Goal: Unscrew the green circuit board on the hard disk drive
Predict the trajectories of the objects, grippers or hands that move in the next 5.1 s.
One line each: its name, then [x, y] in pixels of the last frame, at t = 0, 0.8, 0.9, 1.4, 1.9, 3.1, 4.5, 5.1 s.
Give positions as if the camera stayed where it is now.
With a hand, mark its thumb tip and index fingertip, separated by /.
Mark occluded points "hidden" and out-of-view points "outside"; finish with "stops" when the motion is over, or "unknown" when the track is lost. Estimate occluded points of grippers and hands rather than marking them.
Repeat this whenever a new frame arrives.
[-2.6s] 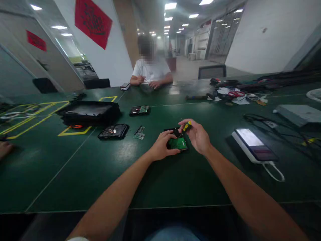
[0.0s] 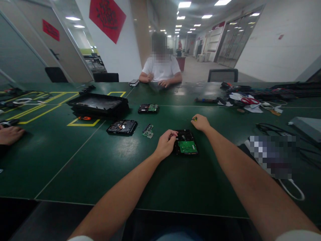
yellow and black screwdriver: [195, 119] [194, 119] [194, 120] [201, 131] [200, 134] [200, 135] [199, 139] [199, 139]
left hand: [174, 136]/[178, 136] [171, 132]/[176, 132] [172, 131]/[175, 132] [173, 129]/[172, 140] [170, 131]/[172, 143] [166, 142]/[169, 143] [189, 154]/[188, 140] [189, 154]/[189, 141]
right hand: [192, 121]/[193, 119] [193, 120]/[193, 120] [193, 121]/[193, 121] [200, 132]/[199, 132] [198, 135]/[198, 135] [198, 136]/[198, 137] [194, 139]/[194, 140] [194, 139]/[193, 140]

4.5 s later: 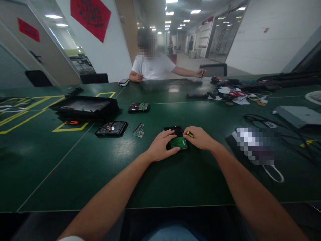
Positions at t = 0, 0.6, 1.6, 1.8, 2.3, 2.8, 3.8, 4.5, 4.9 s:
yellow and black screwdriver: [189, 134] [190, 134] [189, 134] [192, 129] [200, 118] [192, 121] stops
right hand: [185, 135]/[184, 135] [185, 135]/[184, 135] [184, 134]/[184, 135] [188, 130]/[187, 129] [195, 119]/[198, 109] [191, 124]/[190, 111] [190, 125]/[196, 110] stops

